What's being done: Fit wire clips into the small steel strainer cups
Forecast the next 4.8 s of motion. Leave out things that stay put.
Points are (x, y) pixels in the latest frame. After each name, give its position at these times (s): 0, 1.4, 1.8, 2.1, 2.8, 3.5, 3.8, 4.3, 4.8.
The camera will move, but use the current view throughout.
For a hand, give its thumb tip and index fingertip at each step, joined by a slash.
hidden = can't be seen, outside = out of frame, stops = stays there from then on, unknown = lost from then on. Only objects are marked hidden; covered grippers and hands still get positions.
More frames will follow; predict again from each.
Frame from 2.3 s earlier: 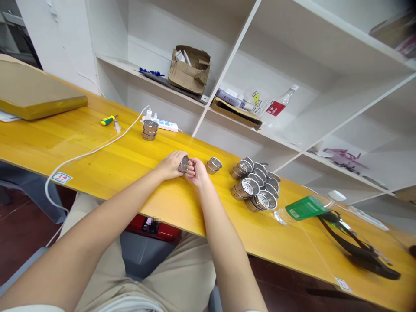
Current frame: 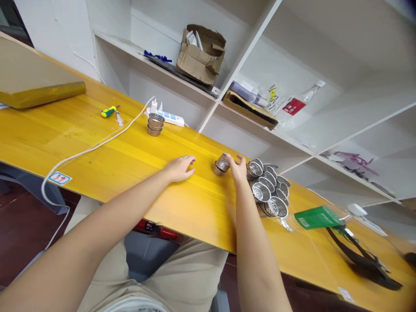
small steel strainer cup: hidden (225, 161) (225, 162) (225, 161) (182, 139) (217, 169) (187, 135) (165, 116) (163, 114)
short stack of steel strainer cups: (219, 168) (219, 168) (218, 166) (217, 165) (176, 146) (208, 174) (182, 141) (161, 123) (161, 122)
left hand: (193, 169)/(195, 163) (191, 171)/(193, 169) (191, 171)/(192, 170) (191, 171)/(193, 171) (188, 173)/(187, 173) (182, 156)/(180, 157) (178, 163)/(171, 167) (156, 139)/(155, 135) (162, 143)/(161, 140)

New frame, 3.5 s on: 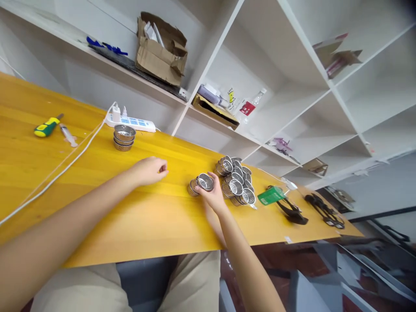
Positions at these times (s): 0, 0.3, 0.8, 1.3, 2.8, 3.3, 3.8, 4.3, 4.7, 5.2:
small steel strainer cup: (205, 182) (166, 148) (135, 127) stops
short stack of steel strainer cups: (195, 186) (160, 154) (131, 136) stops
small steel strainer cup: hidden hidden hidden hidden (178, 180) (171, 175) (167, 173) (183, 177) stops
small steel strainer cup: hidden hidden hidden hidden (186, 182) (196, 179) (193, 183) (213, 196) stops
small steel strainer cup: hidden hidden hidden hidden (183, 170) (193, 168) (198, 170) (183, 174) (182, 178) (181, 181)
left hand: (166, 173)/(163, 174) (162, 181)/(154, 187) (129, 157)/(126, 151) (138, 160)/(135, 156) (177, 185)/(176, 169) (171, 178)/(166, 166) (167, 175)/(167, 160) (180, 178)/(179, 159) (178, 181)/(185, 165) (177, 183)/(186, 167)
right hand: (195, 187)/(205, 173) (156, 152)/(171, 141) (128, 133)/(140, 124) (183, 161)/(185, 148) (169, 174)/(182, 161) (179, 170)/(192, 163) (187, 166)/(197, 169) (173, 176)/(180, 178) (179, 174)/(182, 182) (181, 171)/(185, 184)

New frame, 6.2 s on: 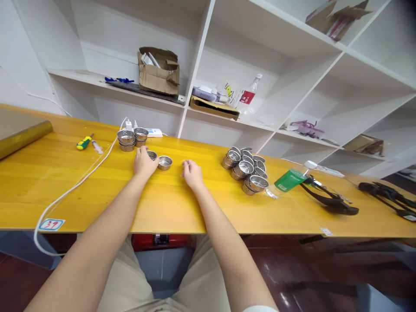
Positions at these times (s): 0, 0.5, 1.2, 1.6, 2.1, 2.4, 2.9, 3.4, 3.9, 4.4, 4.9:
small steel strainer cup: (187, 164) (187, 164) (187, 164) (187, 164) (187, 164) (187, 164) (187, 164) (187, 164) (192, 166) (189, 169) (186, 173)
small steel strainer cup: (151, 157) (161, 161) (159, 161) stops
left hand: (157, 157)/(149, 148) (166, 160)/(160, 153) (163, 164)/(159, 155) (183, 164)/(182, 166) (179, 166)/(173, 175) (180, 167)/(176, 176) (183, 167)/(180, 176) (184, 167)/(185, 166) (178, 166)/(182, 163) (180, 171)/(182, 155) (189, 182)/(189, 166)
right hand: (185, 162)/(182, 165) (176, 173)/(175, 173) (196, 162)/(193, 156) (184, 161)/(185, 152) (187, 155)/(185, 154) (186, 156)/(184, 156) (187, 156)/(185, 155) (194, 156)/(190, 156) (186, 168)/(185, 169) (176, 162)/(173, 166) (181, 158)/(190, 170)

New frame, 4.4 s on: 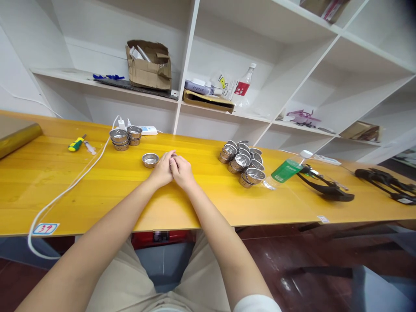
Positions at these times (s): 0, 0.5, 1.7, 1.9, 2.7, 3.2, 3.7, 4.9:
small steel strainer cup: (170, 158) (170, 158) (170, 158) (170, 158) (168, 158) (179, 162) (182, 164) (176, 165)
small steel strainer cup: (183, 166) (180, 170) (151, 154) (153, 154) (153, 154) (151, 155) (154, 153) (155, 154)
left hand: (176, 168)/(177, 152) (185, 178)/(185, 163) (156, 158)/(149, 147) (158, 159)/(151, 148) (159, 158)/(151, 147) (136, 144)/(137, 143) (159, 155)/(152, 146) (176, 172)/(179, 159)
right hand: (171, 159)/(168, 164) (176, 154)/(185, 167) (183, 162)/(180, 164) (180, 165)/(179, 168) (170, 163)/(170, 153) (175, 166)/(175, 165) (177, 168)/(176, 166) (177, 153)/(180, 168)

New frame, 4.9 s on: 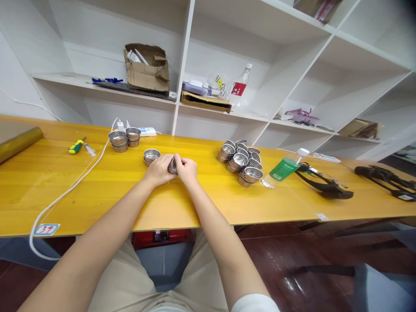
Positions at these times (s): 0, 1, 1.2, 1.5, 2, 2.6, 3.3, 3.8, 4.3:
small steel strainer cup: (174, 166) (144, 149) (141, 145) (152, 151) (152, 153) stops
left hand: (175, 172)/(178, 159) (155, 149)/(142, 142) (151, 147)/(140, 146) (159, 154)/(151, 149) (160, 157)/(152, 146) stops
right hand: (175, 154)/(178, 168) (197, 149)/(191, 155) unknown

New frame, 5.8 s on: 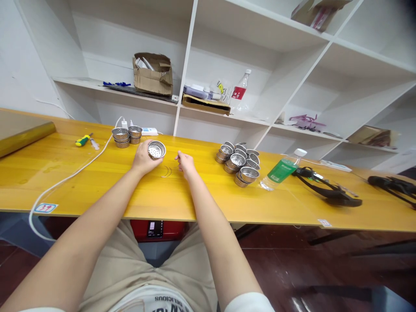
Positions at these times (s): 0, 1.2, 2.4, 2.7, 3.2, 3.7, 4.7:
small steel strainer cup: (156, 151) (166, 162) (167, 160) (166, 159) (167, 159) stops
left hand: (160, 158)/(154, 141) (168, 169)/(169, 154) (169, 168)/(171, 152) (169, 167)/(168, 151) (170, 167)/(168, 150) (170, 168)/(168, 151) (171, 169)/(172, 153)
right hand: (177, 149)/(175, 158) (185, 147)/(184, 154) (174, 148)/(175, 158) stops

